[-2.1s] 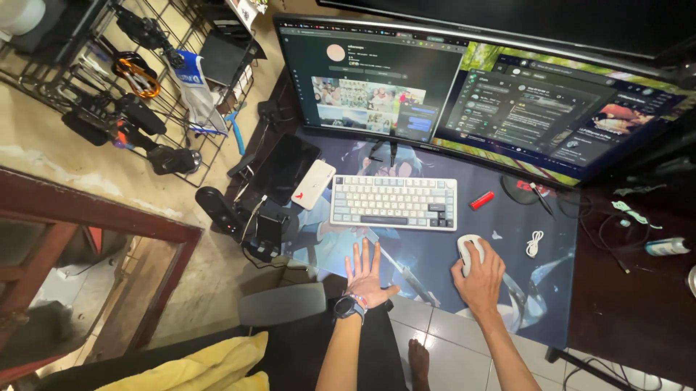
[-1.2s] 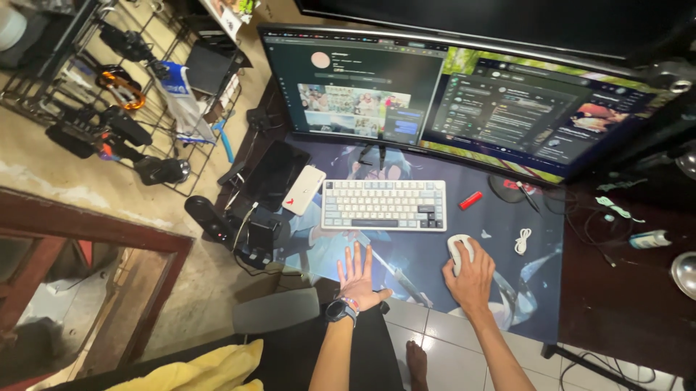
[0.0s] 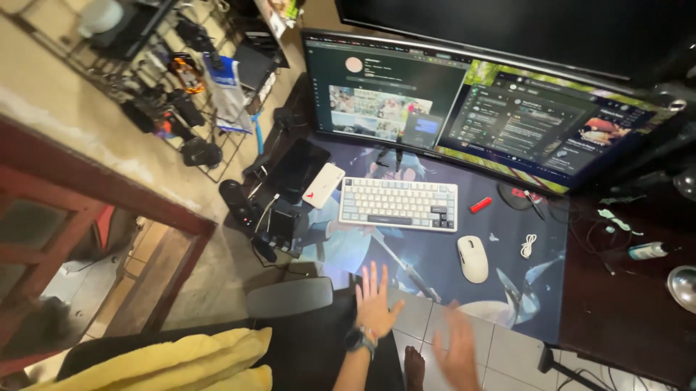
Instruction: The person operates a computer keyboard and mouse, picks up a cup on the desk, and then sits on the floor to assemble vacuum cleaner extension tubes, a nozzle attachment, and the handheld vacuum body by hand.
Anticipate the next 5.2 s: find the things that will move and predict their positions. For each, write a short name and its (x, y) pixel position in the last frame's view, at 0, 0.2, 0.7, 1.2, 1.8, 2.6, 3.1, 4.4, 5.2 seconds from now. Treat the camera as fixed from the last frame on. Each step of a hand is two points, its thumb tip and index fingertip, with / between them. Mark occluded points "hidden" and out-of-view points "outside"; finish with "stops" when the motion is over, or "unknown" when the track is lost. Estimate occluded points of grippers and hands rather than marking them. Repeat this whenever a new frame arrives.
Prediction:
left hand: (402, 300)/(381, 267) (380, 338)/(388, 325) outside outside outside outside outside outside unknown
right hand: (437, 333)/(449, 309) (390, 389)/(396, 357) (401, 386)/(397, 353) outside outside outside outside outside outside

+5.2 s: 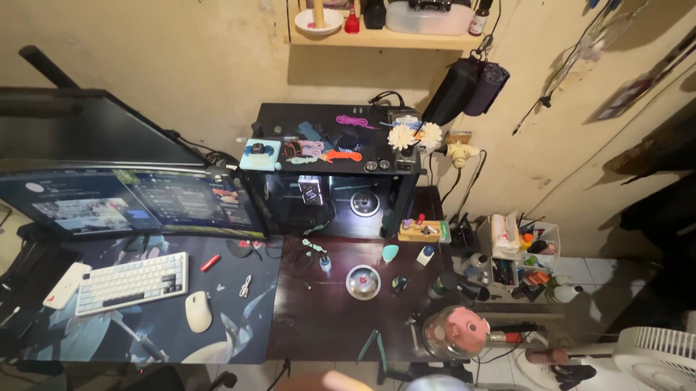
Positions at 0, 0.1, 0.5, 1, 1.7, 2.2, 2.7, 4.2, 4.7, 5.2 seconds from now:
metal cup: (437, 386) (441, 377) (453, 360) (466, 365) (390, 318) (392, 309) (386, 303) hidden hidden hidden
black extension tube: (443, 390) (443, 390) (443, 390) (443, 390) (443, 390) (443, 390) (443, 390) outside outside outside
black T-shaped floor nozzle: (394, 383) (394, 383) (394, 383) (394, 383) (394, 383) (394, 383) (394, 383) (394, 383) outside outside
left hand: outside outside/(380, 389) outside/(386, 363) (391, 356)/(384, 321) (375, 310)/(387, 298) (375, 308)/(379, 288) outside outside outside outside
right hand: (499, 384)/(507, 388) (499, 377)/(506, 381) (495, 352)/(490, 351) (486, 320)/(470, 320) (395, 342)/(392, 344) (400, 347)/(404, 331) outside outside outside outside

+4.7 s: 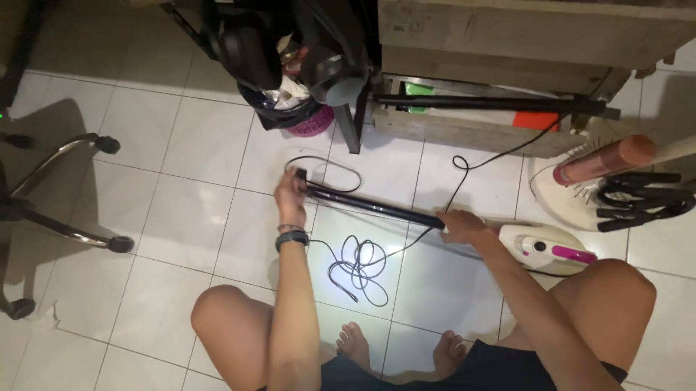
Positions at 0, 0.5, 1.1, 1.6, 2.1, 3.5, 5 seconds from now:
white and pink handheld vacuum body: (539, 249) (542, 249) (507, 243) (507, 243) (507, 243) (507, 243) (560, 248)
black extension tube: (375, 206) (391, 193) (392, 208) (374, 212) (374, 214) (385, 205) (387, 214)
black T-shaped floor nozzle: (302, 182) (309, 162) (309, 180) (314, 193) (315, 200) (318, 169) (293, 197)
left hand: (288, 170)/(294, 171) (319, 211)/(314, 203) (350, 195)/(351, 191) (352, 203)/(353, 200) (348, 205)/(351, 202) (349, 205)/(347, 205) (415, 207)/(422, 215)
right hand: (442, 237)/(439, 218) (454, 230)/(448, 208) (381, 187)/(378, 187) (315, 184)/(302, 182) (289, 82)/(291, 85) (390, 213)/(391, 201) (453, 237)/(458, 225)

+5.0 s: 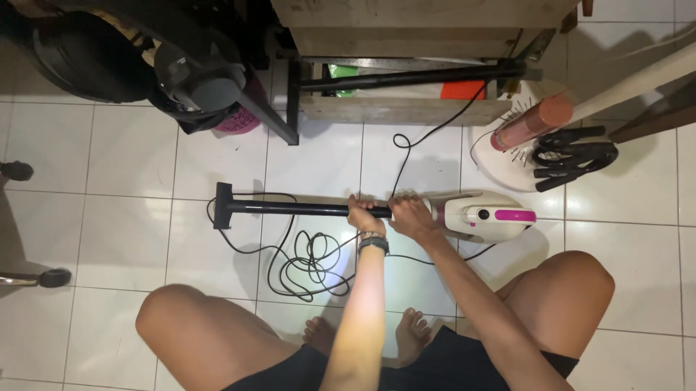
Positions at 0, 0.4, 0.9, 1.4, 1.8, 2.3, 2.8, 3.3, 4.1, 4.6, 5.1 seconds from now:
white and pink handheld vacuum body: (484, 217) (486, 222) (469, 226) (457, 232) stops
black extension tube: (321, 209) (317, 201) (268, 206) (323, 219) (367, 204) (352, 221) (345, 233) (358, 220) (375, 229) (372, 235) (363, 251)
black T-shaped floor nozzle: (225, 205) (224, 188) (154, 170) (216, 186) (247, 176) (225, 172) (236, 168) (264, 148) (267, 141) (267, 148) (247, 168)
left hand: (352, 195)/(360, 203) (351, 192)/(356, 205) (305, 202)/(312, 220) (351, 217)/(362, 226) (277, 206)/(288, 194) (222, 157)/(248, 152) (238, 155)/(260, 154) (252, 174)/(243, 164) (161, 81)/(148, 67) (292, 175)/(293, 171) (268, 157)/(276, 155)
right hand: (392, 220)/(395, 207) (393, 219)/(397, 209) (383, 219)/(383, 198) (310, 212)/(311, 194) (326, 208)/(329, 189) (310, 221)/(330, 208) (305, 226)/(318, 224) (321, 202)/(329, 205) (326, 191)/(330, 205) (327, 191)/(324, 212) (316, 226)/(338, 241)

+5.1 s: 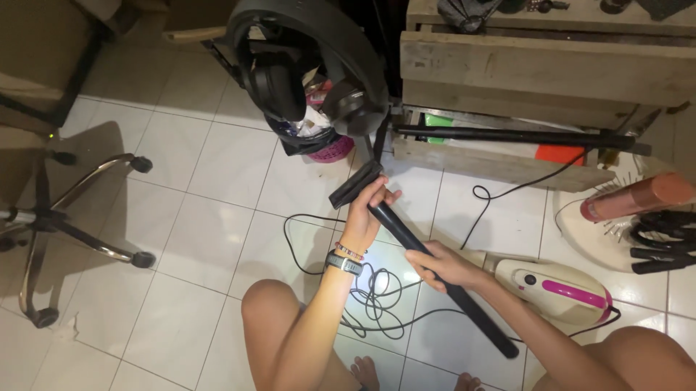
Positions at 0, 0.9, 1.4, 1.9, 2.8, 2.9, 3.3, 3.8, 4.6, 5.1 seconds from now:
black extension tube: (450, 286) (448, 295) (453, 269) (461, 248) (455, 243) (453, 242) (454, 244) (463, 244) (503, 225) (502, 222)
black T-shaped floor nozzle: (358, 187) (344, 192) (340, 191) (337, 191) (337, 194) (336, 194) (335, 195) (333, 197) (366, 198) (370, 220)
left hand: (379, 181)/(385, 181) (366, 190)/(368, 184) (362, 185)/(363, 179) (359, 181)/(360, 176) (358, 183)/(360, 178) (357, 184)/(360, 179) (356, 184)/(359, 179) (353, 185)/(356, 180) (376, 204)/(374, 205) (378, 225)/(374, 227)
right hand: (407, 252)/(424, 271) (404, 250)/(398, 270) (412, 236)/(402, 245) (408, 238)/(415, 222) (408, 241)/(417, 218) (408, 240)/(411, 219) (407, 245)/(412, 219) (416, 242)/(425, 224) (449, 225)/(452, 207) (447, 228)/(446, 212)

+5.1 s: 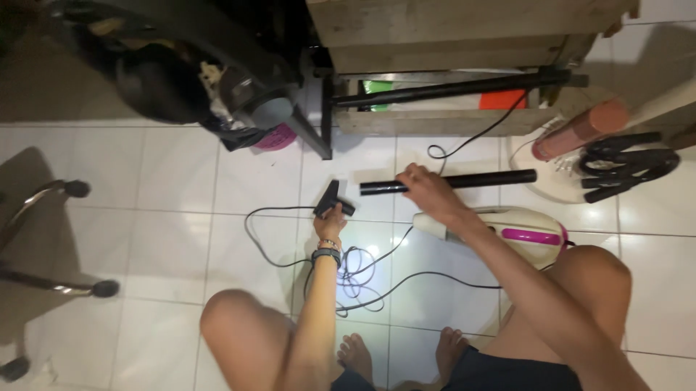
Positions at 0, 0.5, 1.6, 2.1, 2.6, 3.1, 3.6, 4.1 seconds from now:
black extension tube: (448, 182) (427, 242) (422, 252) (422, 252) (422, 252) hidden hidden hidden
black T-shaped floor nozzle: (332, 200) (354, 217) (336, 213) stops
black tube with crevice nozzle: (451, 88) (451, 88) (447, 94) (373, 170) (354, 211) (349, 229) (346, 218) (347, 230)
left hand: (341, 203)/(338, 206) (359, 228)/(354, 224) (368, 187)/(368, 179) (388, 217)/(383, 192) (288, 180)/(295, 178) (287, 169)/(290, 194) (269, 170)/(278, 194) (282, 167)/(286, 194)
right hand: (403, 195)/(400, 179) (394, 231)/(396, 216) (436, 101)/(432, 87) (397, 174)/(382, 161) (372, 222)/(374, 201) (359, 248)/(363, 250) (359, 234)/(366, 216) (352, 237)/(355, 234)

